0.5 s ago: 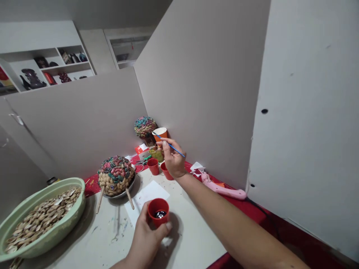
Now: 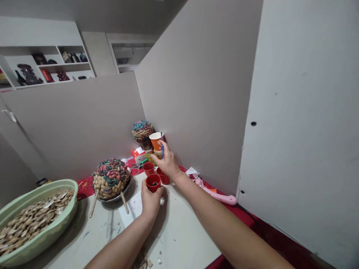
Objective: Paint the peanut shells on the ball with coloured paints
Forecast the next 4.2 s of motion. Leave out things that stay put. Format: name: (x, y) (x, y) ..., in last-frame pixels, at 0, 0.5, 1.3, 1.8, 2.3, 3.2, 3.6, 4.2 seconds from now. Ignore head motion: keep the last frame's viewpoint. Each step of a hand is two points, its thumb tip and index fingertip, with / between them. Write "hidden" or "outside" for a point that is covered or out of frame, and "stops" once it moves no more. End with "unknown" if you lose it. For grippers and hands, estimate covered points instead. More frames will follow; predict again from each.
blue paintbrush: (163, 146) (166, 156) (171, 153) (173, 151) (163, 158) (140, 187) (130, 175) (103, 158)
red cup of dark paint: (153, 184) (148, 181) (151, 180) (158, 175) (155, 178) hidden hidden hidden
red paint cup with wooden stick: (164, 176) (159, 174) (164, 168) (164, 168) (151, 176) (119, 215) (75, 200) (71, 185)
left hand: (159, 181)/(156, 179) (151, 176)/(148, 174) (152, 175)/(150, 174) (159, 171)/(157, 168) (157, 175)/(155, 171) (139, 217)/(134, 198) (95, 194)/(90, 186) (87, 184)/(81, 178)
right hand: (153, 155)/(158, 141) (156, 172)/(162, 154) (162, 164)/(166, 148) (163, 163)/(167, 146) (152, 172)/(156, 151) (130, 205)/(130, 178) (124, 174)/(116, 168) (96, 160)/(96, 162)

